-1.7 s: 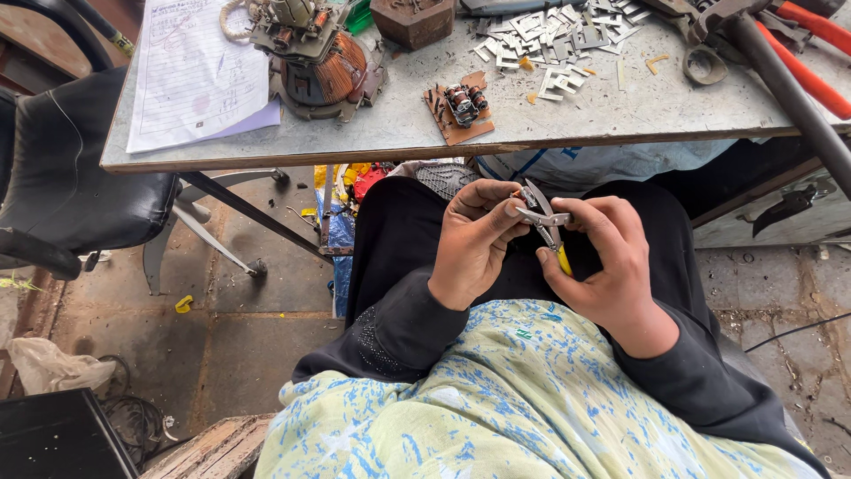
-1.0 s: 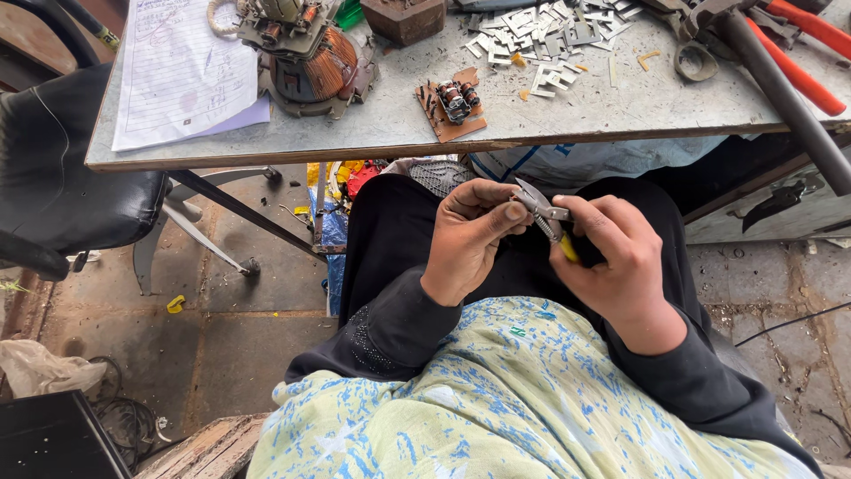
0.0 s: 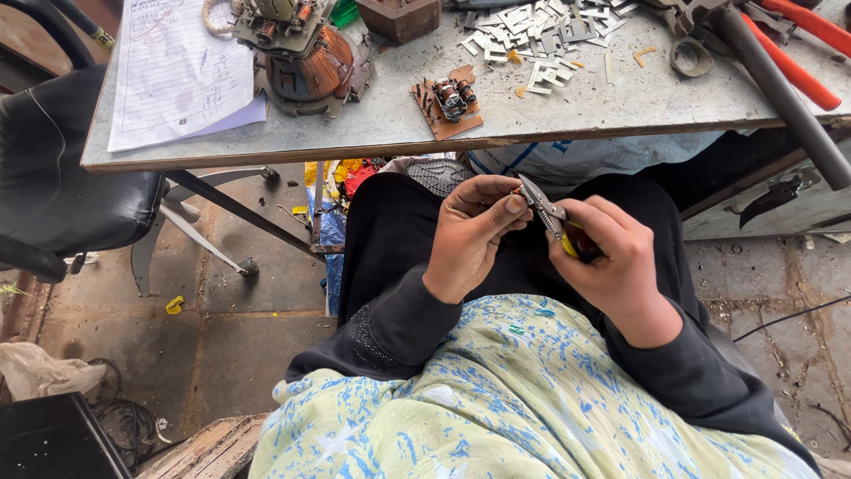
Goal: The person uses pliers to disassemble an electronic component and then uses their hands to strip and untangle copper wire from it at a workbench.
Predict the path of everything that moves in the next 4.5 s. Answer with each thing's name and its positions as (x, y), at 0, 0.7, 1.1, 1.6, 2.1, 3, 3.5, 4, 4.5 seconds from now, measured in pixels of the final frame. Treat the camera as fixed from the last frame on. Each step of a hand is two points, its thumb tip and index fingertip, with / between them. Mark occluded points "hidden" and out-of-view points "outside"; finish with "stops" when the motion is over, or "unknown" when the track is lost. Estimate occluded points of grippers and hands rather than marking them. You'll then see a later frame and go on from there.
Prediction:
red and yellow handled cutting pliers: (556, 221) (554, 223) (552, 219) (554, 220) (555, 219) (598, 72) stops
small copper-wound coil component: (524, 197) (529, 206) (535, 200) (534, 201) (534, 202) (511, 173) (531, 202) (540, 195) (556, 206)
left hand: (512, 204)/(515, 188) (524, 219)/(518, 205) (527, 215)/(521, 201) (529, 216)/(524, 200) (516, 202)/(523, 185) (494, 184)/(504, 174) (524, 210)/(529, 187) (520, 197)/(530, 186) (547, 217)/(552, 198)
right hand: (551, 237)/(555, 205) (549, 238)/(556, 203) (543, 237)/(556, 200) (551, 236)/(555, 206) (545, 235)/(552, 201) (556, 166)/(569, 130) (539, 205)/(541, 177) (554, 209)/(571, 182) (576, 210)/(593, 190)

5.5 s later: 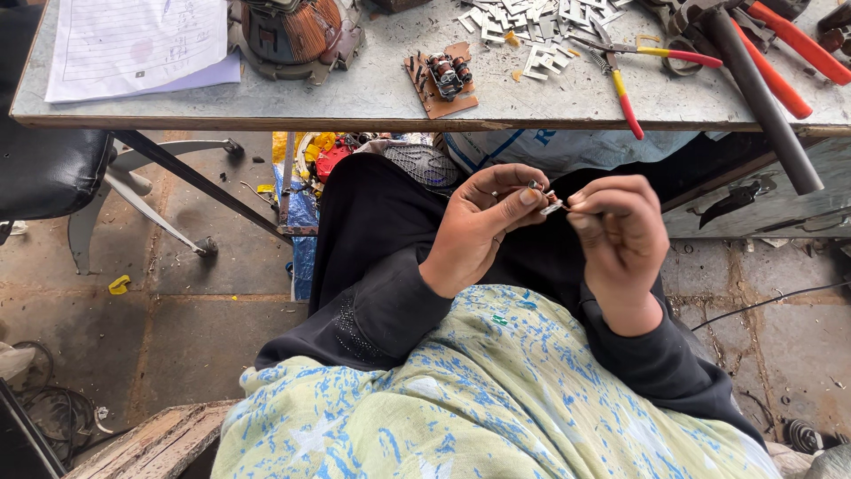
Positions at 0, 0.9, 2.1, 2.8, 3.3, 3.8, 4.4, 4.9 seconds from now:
small copper-wound coil component: (548, 201) (559, 211) (551, 201) (567, 213) (561, 219) (563, 224) (571, 218) (558, 218)
thin copper wire strand: (564, 206) (581, 226) hidden hidden hidden hidden hidden hidden
left hand: (526, 193)/(537, 176) (545, 220)/(544, 202) (537, 218)/(534, 206) (548, 227)/(550, 207) (549, 223)/(558, 205) (546, 230)/(556, 215) (560, 224)/(560, 217) (557, 223)/(551, 217)
right hand: (572, 210)/(582, 204) (558, 213)/(569, 200) (559, 221)/(571, 182) (573, 222)/(570, 205) (558, 227)/(566, 210) (555, 231)/(569, 212) (571, 224)/(590, 211) (566, 225)/(573, 209)

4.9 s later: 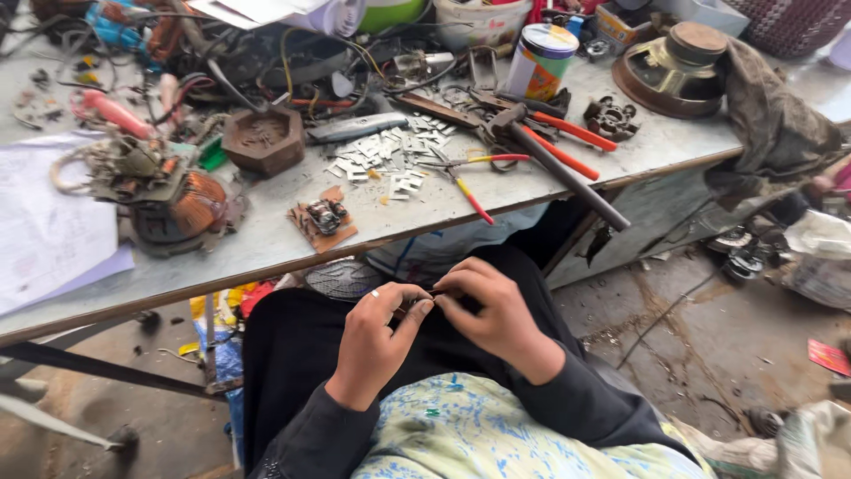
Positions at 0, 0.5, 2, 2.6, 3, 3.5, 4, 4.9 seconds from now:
small copper-wound coil component: (432, 297) (419, 301) (415, 314) (415, 314) (399, 310) hidden hidden hidden
left hand: (430, 303)/(425, 298) (414, 301)/(412, 297) (424, 316)/(418, 312) (425, 316)/(417, 315) (410, 311)/(401, 307) (424, 322)/(421, 313) (422, 315)/(421, 305) (409, 318)/(412, 307)
right hand: (443, 299)/(442, 285) (432, 314)/(429, 302) (440, 311)/(439, 301) (440, 308)/(440, 296) (454, 292)/(439, 289) (433, 311)/(431, 297) (434, 310)/(431, 298) (454, 298)/(438, 295)

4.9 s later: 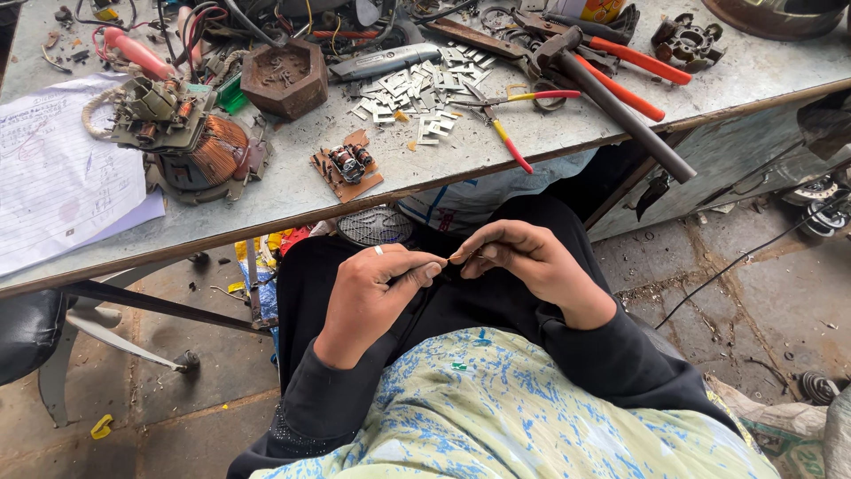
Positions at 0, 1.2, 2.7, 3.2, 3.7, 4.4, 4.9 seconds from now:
small copper-wound coil component: hidden hidden (463, 257) hidden hidden (461, 260) (413, 319)
thin copper wire strand: (448, 261) (457, 268) (465, 253) (466, 258) (459, 257) (460, 255) (456, 249)
left hand: (437, 269)/(441, 258) (443, 274)/(444, 264) (456, 269)/(457, 256) (451, 276)/(457, 265) (444, 276)/(448, 263) (447, 269)/(450, 258) (437, 265)/(448, 263)
right hand: (487, 248)/(470, 246) (471, 271)/(471, 274) (466, 263)/(467, 241) (496, 245)/(471, 233) (495, 239)/(478, 230) (477, 254)/(467, 246) (495, 238)/(479, 240)

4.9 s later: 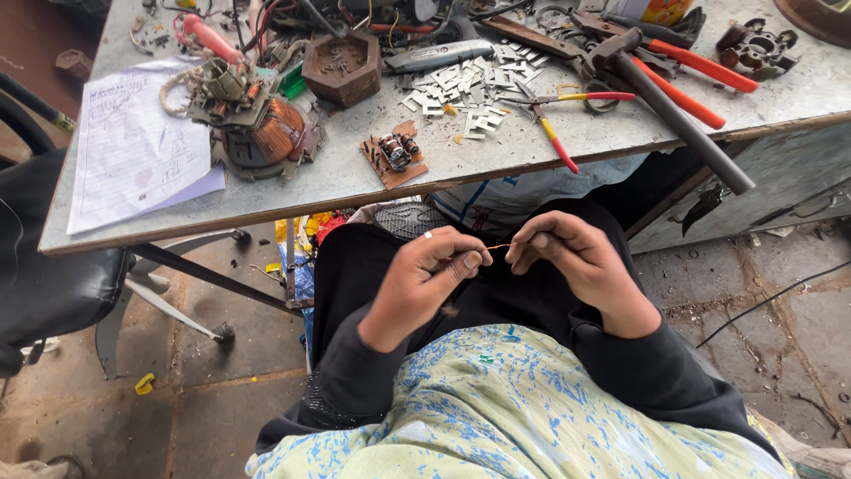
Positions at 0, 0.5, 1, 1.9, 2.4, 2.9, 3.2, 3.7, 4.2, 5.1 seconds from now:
small copper-wound coil component: (449, 310) (461, 292) (461, 287) (445, 268) (443, 284) (445, 271) (424, 262) (446, 271) (408, 253) (507, 258)
thin copper wire strand: (497, 246) (496, 261) (492, 266) (477, 247) (476, 257) (459, 257) (457, 250) (476, 255) (447, 251) (522, 223)
left hand: (478, 259)/(488, 259) (466, 245)/(480, 249) (471, 257)/(487, 258) (434, 238)/(449, 228) (433, 235)/(451, 235) (430, 225)/(450, 223) (397, 221)/(416, 218) (443, 236)/(462, 229) (366, 226)/(382, 215) (496, 267)/(508, 238)
right hand: (537, 239)/(520, 239) (517, 263)/(509, 256) (497, 277)/(486, 279) (503, 268)/(498, 286) (508, 258)/(490, 264) (499, 268)/(482, 239) (489, 272)/(478, 291) (488, 282)/(470, 288) (495, 281)/(489, 295) (505, 273)/(516, 267)

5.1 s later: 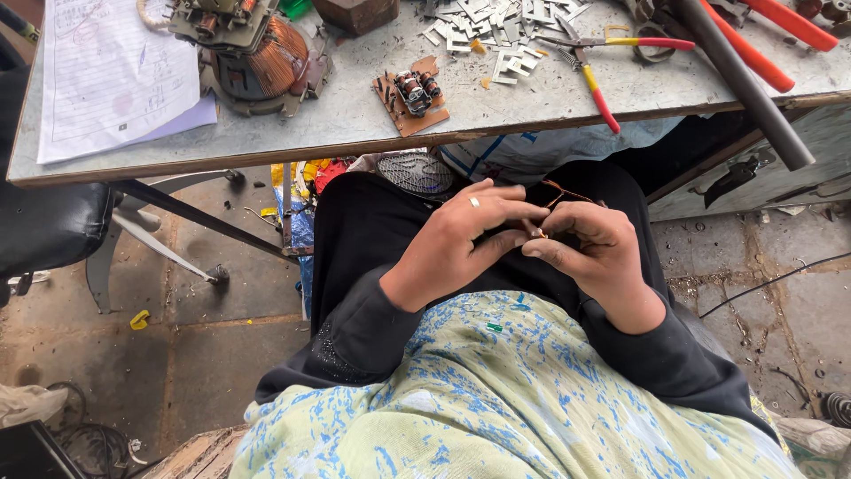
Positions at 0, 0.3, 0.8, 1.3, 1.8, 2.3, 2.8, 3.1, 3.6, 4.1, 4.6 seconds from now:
small copper-wound coil component: (536, 232) (534, 229) (532, 222) (551, 214) (550, 207) (522, 227) (522, 216) (532, 201) (536, 243) (550, 234) (535, 231)
thin copper wire strand: (558, 194) (526, 225) (523, 219) (539, 220) (534, 216) (518, 229) (518, 220) (536, 247) (532, 214) (533, 212) (521, 208)
left hand: (524, 240)/(543, 209) (519, 233)/(519, 219) (515, 222)/(517, 212) (524, 230)/(527, 216) (514, 228)/(514, 212) (511, 229)/(516, 224) (516, 218)/(512, 207) (515, 212)/(521, 194) (515, 222)/(519, 199) (517, 225)/(523, 212) (478, 183)/(485, 208)
right hand: (531, 247)/(543, 242) (540, 236)/(535, 233) (535, 229)/(537, 216) (555, 215)/(560, 202) (550, 210)/(554, 198) (525, 233)/(528, 222) (519, 230)/(520, 203) (542, 215)/(543, 205) (558, 214)/(539, 202) (555, 203)/(547, 204) (554, 223)/(549, 220)

